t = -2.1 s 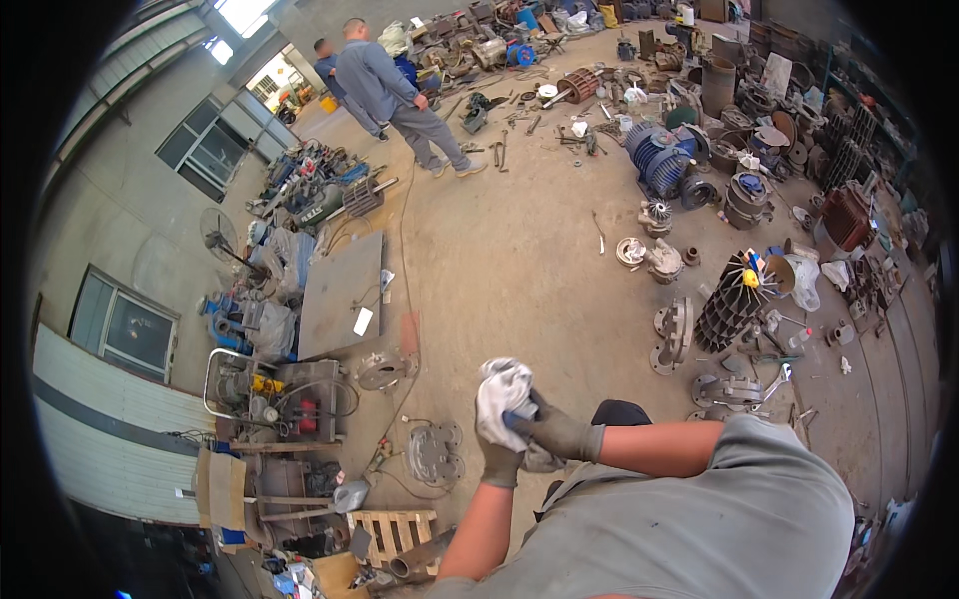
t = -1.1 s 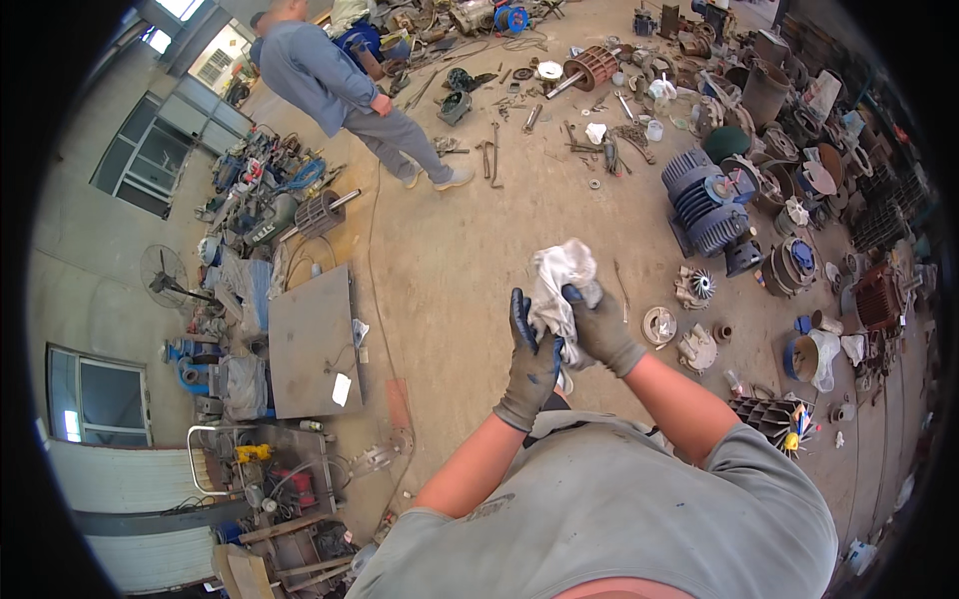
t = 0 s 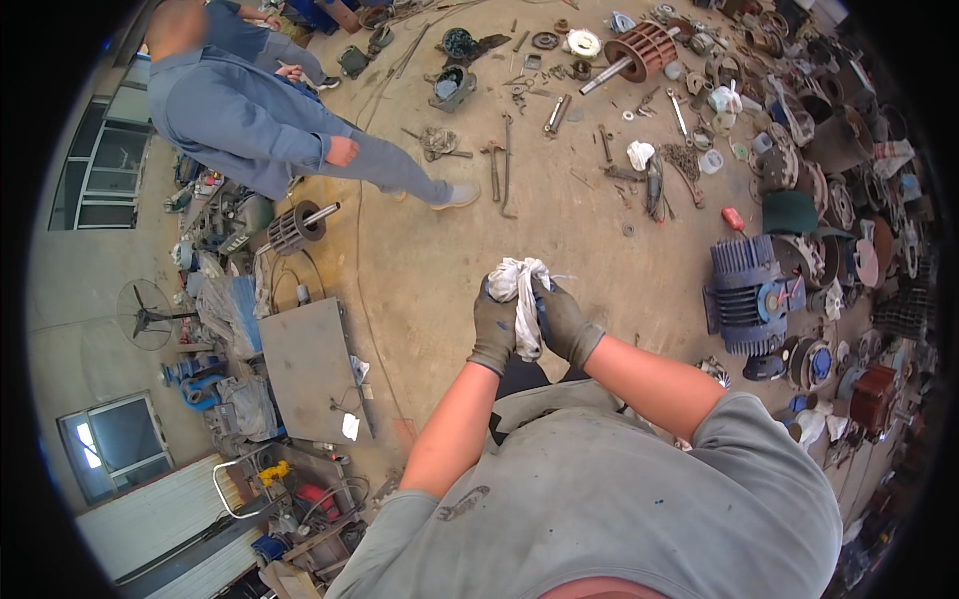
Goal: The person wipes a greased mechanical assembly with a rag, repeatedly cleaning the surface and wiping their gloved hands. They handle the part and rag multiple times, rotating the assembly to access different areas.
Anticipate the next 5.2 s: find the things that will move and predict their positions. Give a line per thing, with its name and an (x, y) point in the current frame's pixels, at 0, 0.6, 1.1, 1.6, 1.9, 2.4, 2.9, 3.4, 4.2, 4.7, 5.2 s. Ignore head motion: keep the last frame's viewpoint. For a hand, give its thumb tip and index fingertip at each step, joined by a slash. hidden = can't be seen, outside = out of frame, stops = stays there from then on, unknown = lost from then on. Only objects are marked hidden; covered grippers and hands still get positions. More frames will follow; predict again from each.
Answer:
white cloth rag: (521, 297) (537, 191) (465, 123) (545, 43) (547, 43) (581, 26) (594, 34) (622, 31) outside outside outside
left hand: (528, 285)/(515, 271) (543, 197)/(529, 167) (471, 110)/(465, 108) (539, 24)/(538, 29) (549, 38)/(538, 43) (579, 19)/(574, 22) (572, 38)/(567, 38) (419, 132)/(408, 147) (460, 102)/(457, 117) (491, 8)/(486, 19) (463, 8)/(455, 21)
right hand: (529, 304)/(522, 275) (535, 191)/(549, 175) (593, 102)/(609, 101) (537, 38)/(526, 39) (577, 24)/(553, 29) (596, 14)/(575, 4) (625, 21)/(621, 12) (621, 26)/(628, 23) outside outside outside

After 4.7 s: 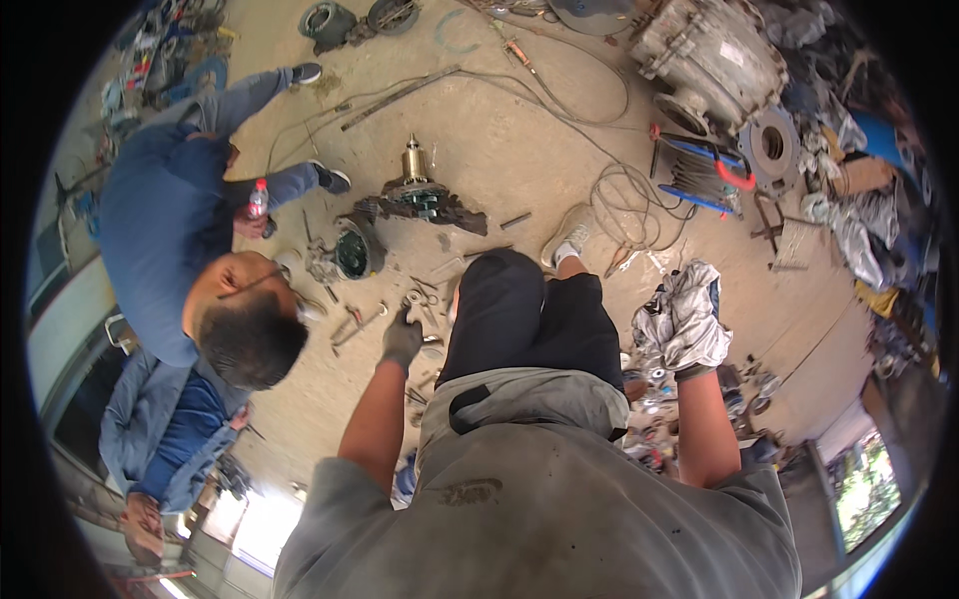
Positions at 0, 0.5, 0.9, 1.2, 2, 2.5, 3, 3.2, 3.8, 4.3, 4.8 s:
white cloth rag: (682, 319) (581, 155) (480, 134) (453, 119) (395, 145) (397, 138) (396, 143) (398, 143) (404, 146) (447, 146) (492, 134)
left hand: (415, 320)/(405, 307) (449, 193)/(426, 190) (448, 216)/(433, 223) (441, 207)/(420, 215) (429, 195)/(417, 198) (429, 193)/(418, 194) (434, 197)/(429, 195) (455, 189)/(450, 183) (464, 179)/(454, 176) (479, 162)/(466, 150) (489, 162)/(488, 153)
right hand: (661, 290)/(669, 280) (591, 114)/(588, 109) (475, 112)/(470, 113) (440, 102)/(435, 105) (385, 159)/(379, 155) (364, 145)/(372, 147) (369, 150)/(369, 150) (370, 151)/(369, 152) (381, 151)/(376, 156) (442, 156)/(447, 162) (490, 146)/(481, 148)

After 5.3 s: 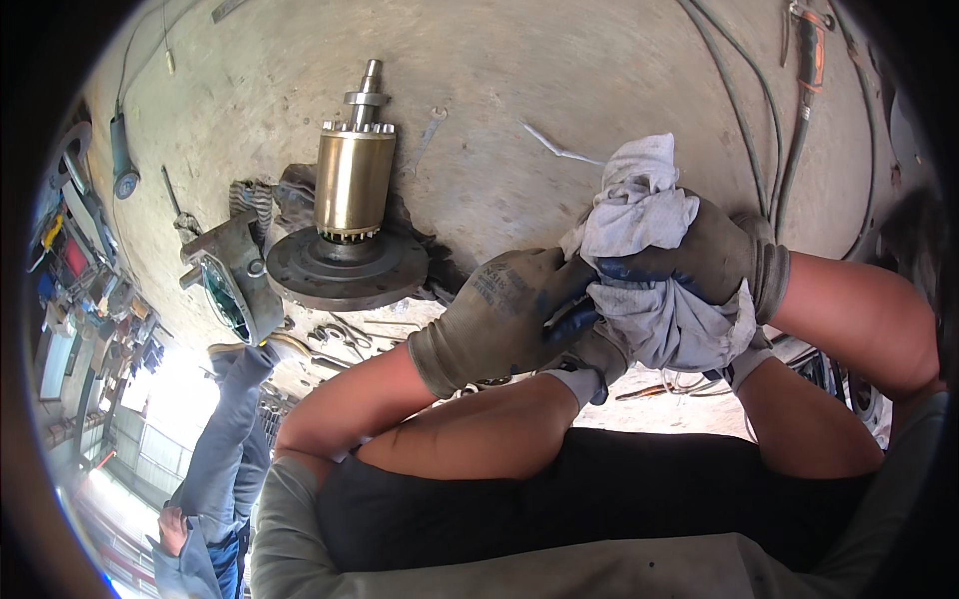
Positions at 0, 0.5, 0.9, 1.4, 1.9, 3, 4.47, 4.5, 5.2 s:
white cloth rag: (656, 258) (602, 235) (571, 294) (520, 417) (523, 314) (396, 244) (417, 253) (414, 256) (396, 263)
greased rotor and gear assembly with round flange: (351, 228) (351, 228) (351, 228) (351, 228) (351, 228) (351, 228) (420, 166) (419, 168) (374, 190)
left hand: (578, 316)/(586, 274) (562, 323)/(547, 265) (565, 369)/(474, 296) (564, 425)/(468, 362) (497, 310)/(489, 303) (379, 245)/(363, 235) (394, 268)/(390, 233) (391, 270)/(387, 234) (370, 279)/(369, 250)
right hand: (616, 275)/(594, 234) (567, 258)/(535, 241) (522, 305)/(512, 273) (461, 439)/(478, 396) (519, 455)/(517, 398) (556, 140)/(543, 114) (446, 31)/(431, 30) (447, 30)/(432, 29) (418, 37)/(410, 27)

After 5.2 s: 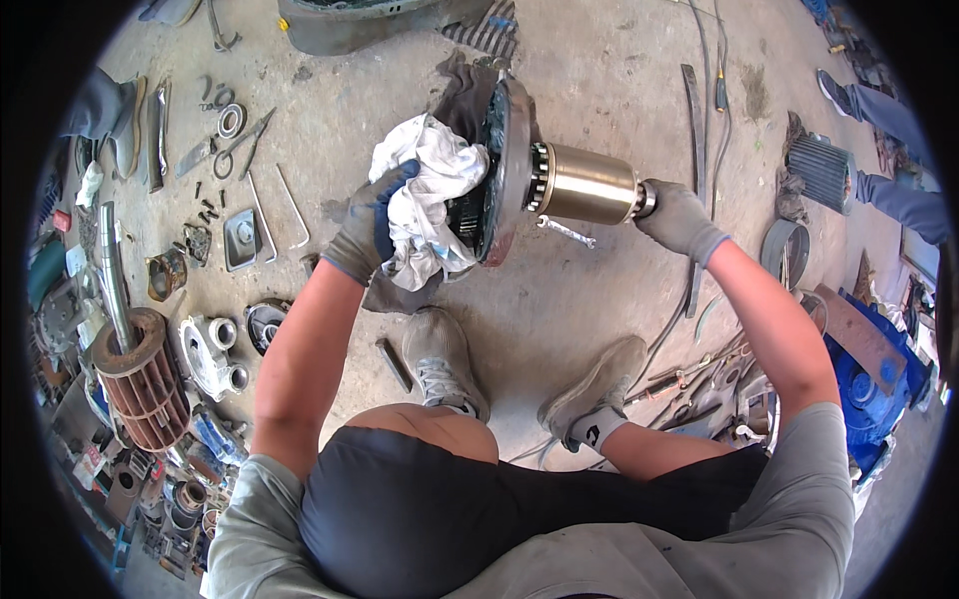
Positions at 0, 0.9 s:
white cloth rag: (430, 198) (408, 220)
right hand: (642, 211)/(638, 198) (675, 206)/(677, 188)

